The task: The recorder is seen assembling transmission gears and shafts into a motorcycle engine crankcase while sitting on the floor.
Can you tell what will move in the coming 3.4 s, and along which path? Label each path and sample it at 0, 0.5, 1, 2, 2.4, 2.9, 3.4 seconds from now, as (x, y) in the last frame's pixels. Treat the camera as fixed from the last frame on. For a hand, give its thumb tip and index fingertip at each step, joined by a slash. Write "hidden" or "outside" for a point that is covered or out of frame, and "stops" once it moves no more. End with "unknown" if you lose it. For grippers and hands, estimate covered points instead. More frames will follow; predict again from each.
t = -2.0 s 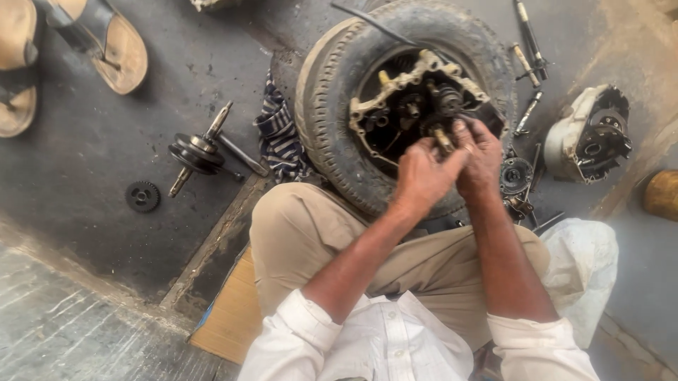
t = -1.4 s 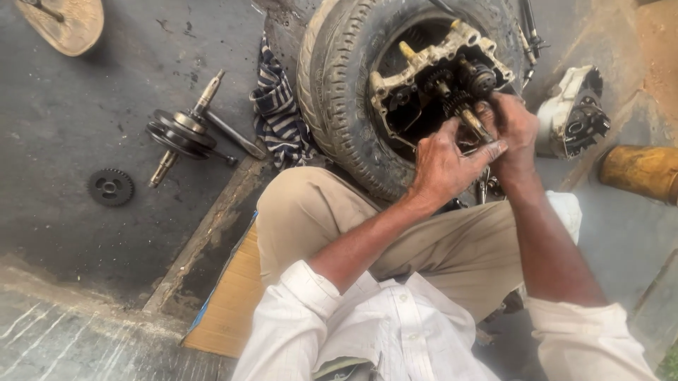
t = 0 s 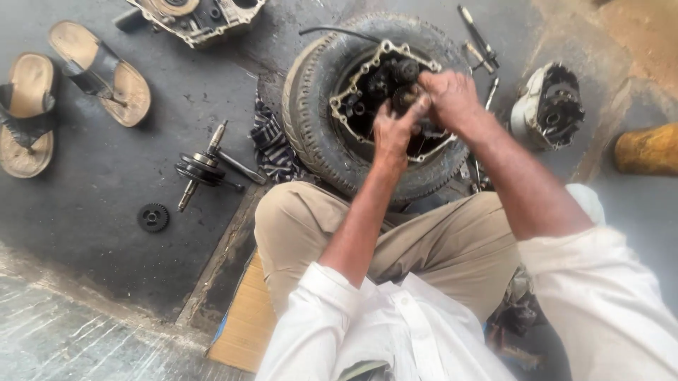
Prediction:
open engine crankcase half with black interior: (394, 104) (403, 113) (406, 122) (400, 120) (390, 117) (389, 123) (412, 106)
transmission shaft with large gears: (407, 98) (414, 98) (415, 95) (409, 94) (408, 93) (404, 99) (389, 83)
left hand: (424, 102)/(394, 98) (424, 72)/(415, 96) (419, 75)/(405, 101) (413, 66)/(398, 92) (413, 67)/(399, 90) (409, 76)/(394, 97) (351, 96)/(345, 84)
right hand: (420, 93)/(429, 93) (420, 86)/(421, 92) (412, 85)/(416, 83) (406, 88)/(406, 83) (406, 86)/(408, 82) (405, 89)/(412, 93) (432, 78)/(423, 77)

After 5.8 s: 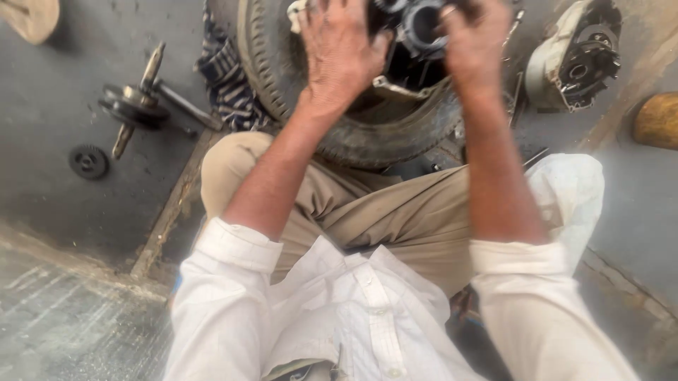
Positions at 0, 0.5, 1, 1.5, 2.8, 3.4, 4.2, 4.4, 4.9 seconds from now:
open engine crankcase half with black interior: (408, 37) (389, 47) (393, 37) (388, 41) (391, 39) (391, 40) (394, 45) (389, 43) (386, 48)
transmission shaft with large gears: hidden (361, 9) outside (358, 0) (369, 6) (365, 9) (363, 17) (361, 13) (357, 40)
left hand: (386, 32)/outside (366, 39)/outside (380, 27)/outside (365, 36)/outside (357, 46)/outside (351, 36)/outside outside (380, 7)/outside (389, 19)/outside
right hand: (446, 5)/outside (413, 8)/outside outside (390, 0)/outside (403, 8)/outside (396, 28)/(392, 13) (402, 33)/(394, 22) (401, 34)/(391, 22) (405, 39)/(395, 31)

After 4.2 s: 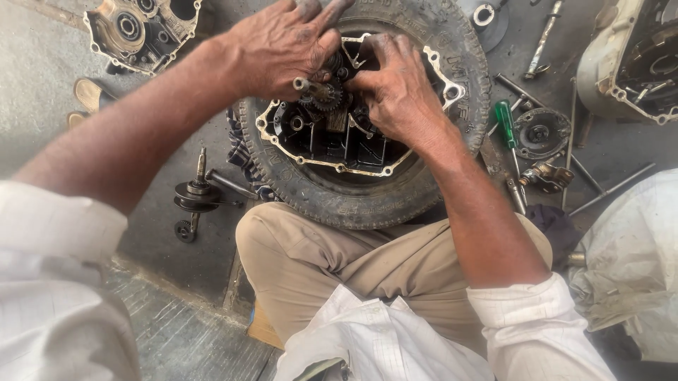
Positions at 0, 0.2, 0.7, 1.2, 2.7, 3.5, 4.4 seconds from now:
open engine crankcase half with black interior: (358, 108) (353, 108) (350, 114) (354, 108) (354, 114) (365, 104) (368, 92)
transmission shaft with large gears: (321, 94) (320, 90) (327, 113) (331, 105) (332, 116) hidden hidden
left hand: (316, 79)/(320, 28) (330, 82)/(320, 39) (344, 88)/(319, 37) (348, 60)/(311, 47) (351, 79)/(322, 45) (356, 64)/(315, 57) (362, 46)/(337, 37)
right hand: (363, 94)/(349, 89) (365, 95)/(348, 89) (369, 98)/(352, 97) (372, 98)/(352, 96) (373, 103)/(353, 99) (576, 104)/(576, 92) (322, 170)/(348, 150)

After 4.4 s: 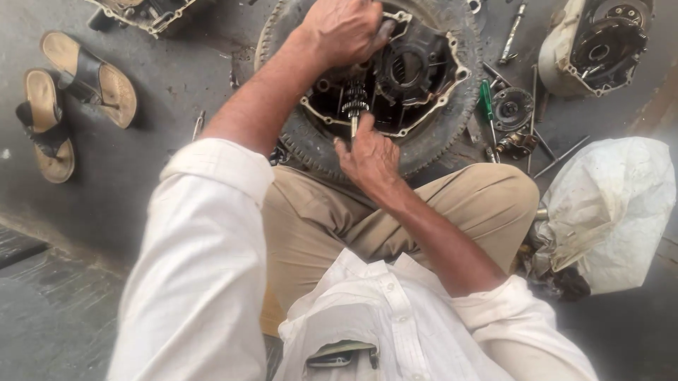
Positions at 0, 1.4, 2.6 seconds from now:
open engine crankcase half with black interior: (387, 72) (353, 54) (383, 56)
transmission shaft with small gear cluster: (355, 101) (413, 53) (407, 15)
left hand: (391, 27)/(365, 19) (338, 66)/(346, 55) unknown
right hand: (335, 141)/(362, 124) (383, 75)/(401, 54) (390, 31)/(397, 3)

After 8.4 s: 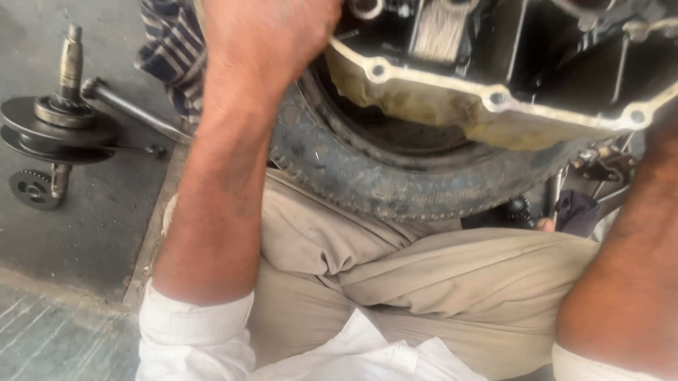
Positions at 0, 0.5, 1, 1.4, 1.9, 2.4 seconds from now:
open engine crankcase half with black interior: (498, 48) (500, 36) (503, 23) outside outside outside
transmission shaft with small gear cluster: hidden hidden hidden outside outside (624, 122)

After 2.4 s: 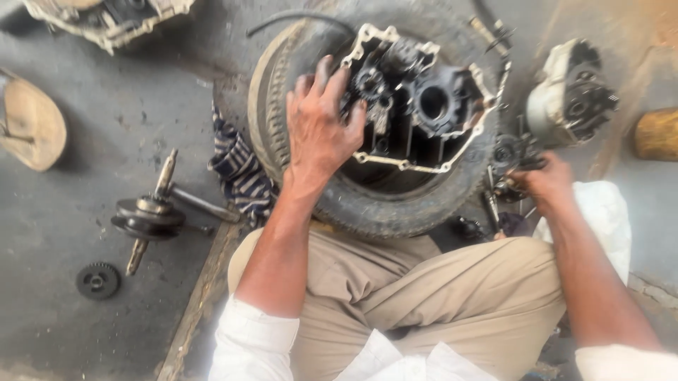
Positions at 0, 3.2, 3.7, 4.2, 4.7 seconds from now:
open engine crankcase half with black interior: (415, 101) hidden hidden hidden (407, 135)
small dark metal part: hidden hidden hidden (544, 175) (542, 162)

